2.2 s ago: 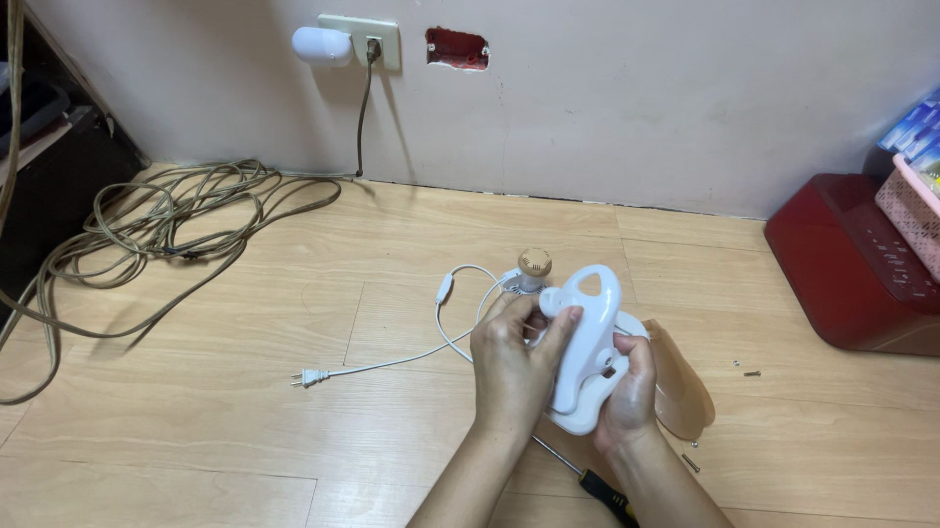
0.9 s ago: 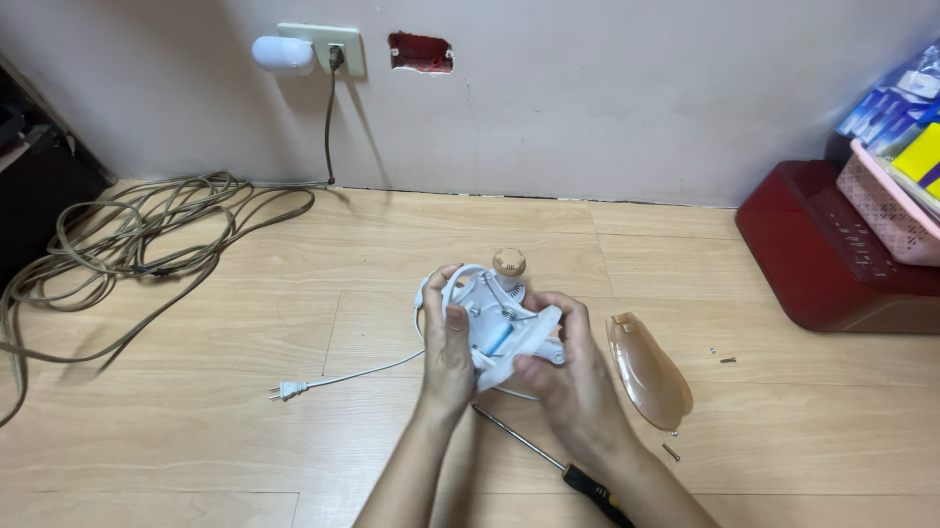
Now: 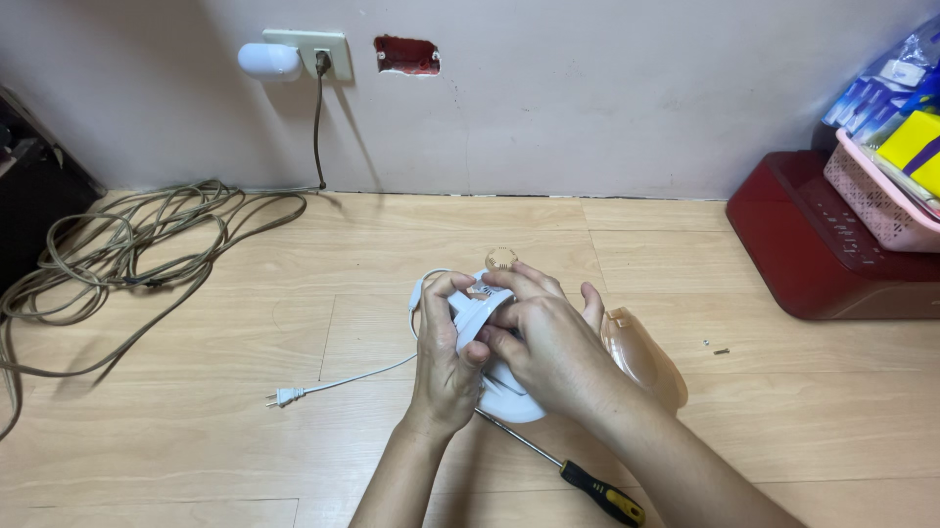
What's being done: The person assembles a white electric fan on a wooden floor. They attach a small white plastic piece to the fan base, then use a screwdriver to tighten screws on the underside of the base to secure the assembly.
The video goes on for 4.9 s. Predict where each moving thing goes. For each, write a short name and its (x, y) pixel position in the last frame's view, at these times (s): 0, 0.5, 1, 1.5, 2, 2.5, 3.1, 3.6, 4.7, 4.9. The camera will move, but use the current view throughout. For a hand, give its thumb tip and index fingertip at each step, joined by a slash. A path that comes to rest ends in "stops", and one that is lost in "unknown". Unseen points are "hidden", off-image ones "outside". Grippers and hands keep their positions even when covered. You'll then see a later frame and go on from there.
white plastic fan clamp base: (489, 345) (460, 331) (421, 345) (416, 327) (437, 326) (440, 327) (423, 330) (398, 324) (604, 260) (627, 268)
black and yellow screwdriver: (570, 471) (570, 471) (600, 456) (596, 473) (576, 445) (571, 452) (523, 424) (508, 420) outside (899, 381)
small silver screw: (452, 315) (446, 317) (403, 325) (401, 310) (418, 306) (419, 307) (416, 315) (384, 319) (662, 238) (626, 249)
left hand: (470, 357)/(470, 283) (399, 305)/(443, 275) (351, 306)/(411, 293) (351, 292)/(390, 269) (382, 291)/(404, 254) (387, 292)/(404, 252) (380, 297)/(399, 283) (339, 284)/(376, 283) (587, 190)/(560, 208) (614, 193)/(589, 214)
right hand: (484, 337)/(477, 337) (555, 410)/(570, 376) (592, 483)/(595, 440) (598, 481)/(583, 441) (612, 485)/(595, 435) (602, 498)/(593, 441) (573, 469)/(562, 422) (539, 413)/(525, 420) (846, 372)/(785, 345) (787, 402)/(727, 369)

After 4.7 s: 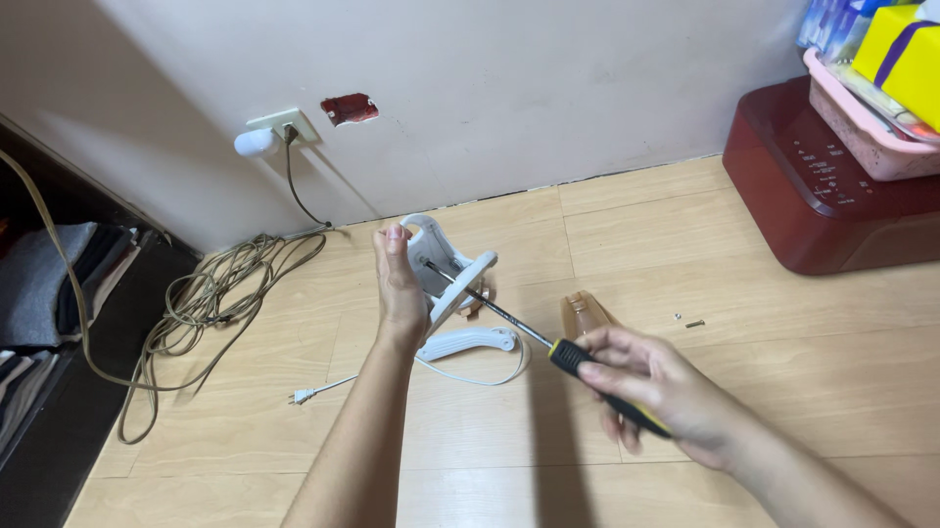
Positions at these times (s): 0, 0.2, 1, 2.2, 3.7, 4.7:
white plastic fan clamp base: (445, 276) (455, 281) (445, 272) (427, 284) (460, 302) (481, 353)
black and yellow screwdriver: (560, 351) (560, 366) (537, 362) (526, 362) (551, 379) (574, 421)
small silver screw: (427, 263) (441, 268) (429, 263) (414, 276) (447, 298) hidden
left hand: (392, 229)/(410, 237) (407, 229)/(427, 240) (396, 228)/(407, 233) (371, 243)/(394, 249) (412, 263)/(427, 268) (437, 326)/(444, 329)
right hand: (593, 359)/(570, 336) (579, 387)/(558, 359) (589, 396)/(583, 347) (580, 408)/(574, 380) (560, 396)/(573, 371) (608, 441)/(607, 436)

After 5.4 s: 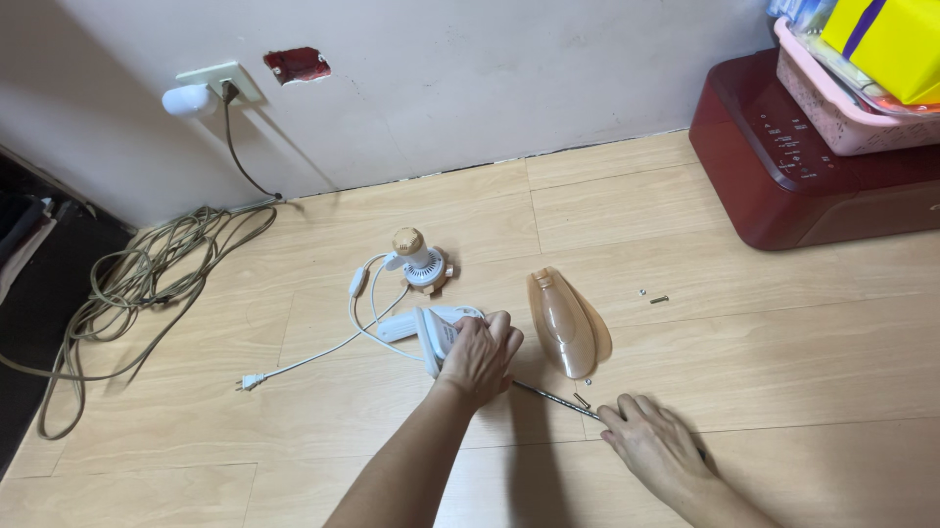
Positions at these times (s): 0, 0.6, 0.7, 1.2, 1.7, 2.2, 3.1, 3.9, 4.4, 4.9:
white plastic fan clamp base: (444, 343) (418, 354) (415, 348) (470, 400) (491, 423) (521, 420) (475, 361) (515, 348) (525, 373) (553, 464)
black and yellow screwdriver: (595, 415) (597, 413) (597, 414) (505, 393) stops
small white plastic connector piece: hidden hidden hidden (432, 351) (464, 362) hidden hidden hidden hidden hidden
small silver screw: hidden hidden hidden hidden hidden hidden (507, 289) (508, 334) (517, 362) (541, 445)
left hand: (508, 381)/(495, 334) (486, 365)/(470, 322) (492, 371)/(471, 327) (448, 354)/(435, 337) (495, 379)/(467, 347) (558, 360)/(516, 349) (411, 290)/(483, 310) (462, 278)/(515, 289) (473, 303)/(516, 313) (500, 394)/(543, 406)
right hand: (605, 434)/(606, 415) (602, 434)/(601, 412) (603, 434)/(601, 411) (538, 411)/(532, 388) (518, 421)/(503, 419) (524, 417)/(521, 414) (519, 302)/(519, 291) (514, 349)/(509, 333) (523, 374)/(523, 358) (549, 458)/(545, 448)

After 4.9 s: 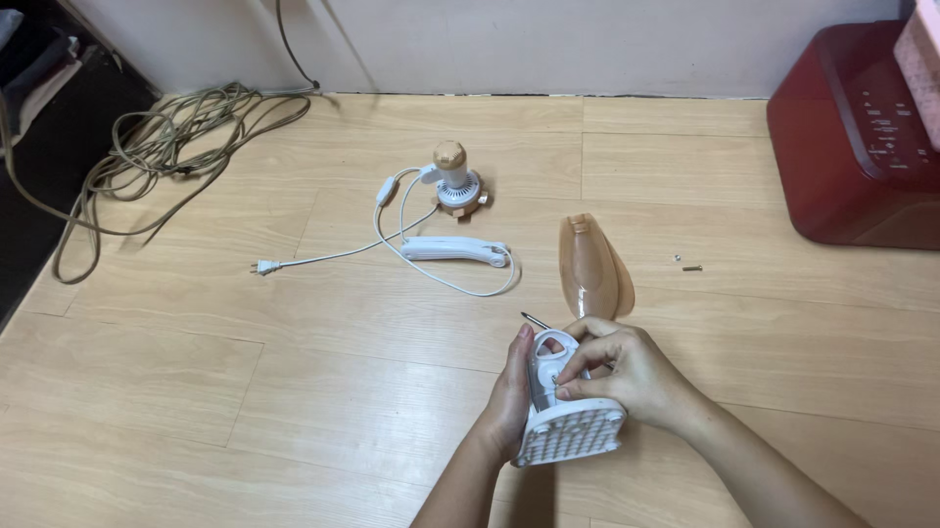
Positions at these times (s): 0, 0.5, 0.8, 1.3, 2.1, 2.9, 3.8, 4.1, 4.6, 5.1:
white plastic fan clamp base: (562, 402) (565, 394) (567, 393) (574, 389) (575, 400) (587, 413) (561, 365) (554, 367) (556, 363) (547, 356)
small silver screw: (557, 381) (557, 373) (558, 370) (561, 366) (563, 377) (569, 386) hidden hidden (539, 350) hidden
left hand: (523, 326)/(561, 347) (523, 319)/(565, 341) (527, 318)/(573, 340) (537, 314)/(581, 330) (536, 327)/(579, 341) (535, 343)/(564, 353) (503, 341)/(508, 328) stops
right hand: (563, 395)/(561, 384) (563, 383)/(562, 376) (566, 379)/(560, 369) (564, 378)/(568, 361) (566, 391)/(566, 377) (577, 395)/(592, 386) (539, 358)/(552, 350) (539, 361)/(546, 355) (548, 351)/(557, 359) (547, 347)/(546, 343)

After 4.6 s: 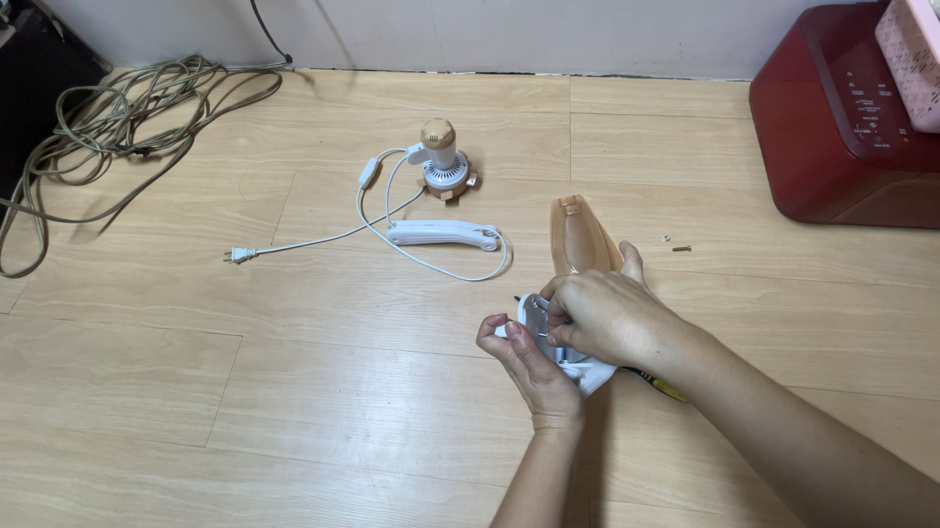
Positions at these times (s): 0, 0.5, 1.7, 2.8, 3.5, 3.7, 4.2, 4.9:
white plastic fan clamp base: (558, 348) (549, 341) (555, 329) (414, 244) (433, 256) (438, 257) (454, 261) (460, 265)
small white plastic connector piece: (502, 330) (502, 324) (503, 312) (389, 219) (400, 226) (405, 227) (415, 229) (422, 234)
small silver screw: (543, 334) hidden hidden hidden hidden hidden (435, 247) (442, 248)
left hand: (506, 327)/(508, 314) (506, 321)/(509, 310) (509, 305)/(507, 298) (369, 220)/(388, 215) (376, 226)/(403, 222) (379, 225)/(406, 221) (390, 227)/(419, 221) (399, 230)/(423, 225)
right hand: (553, 335)/(561, 343) (551, 331)/(550, 327) (548, 318)/(554, 308) (419, 232)/(413, 235) (433, 224)/(427, 220) (430, 231)/(430, 237) (439, 259)/(450, 255) (443, 257)/(453, 256)

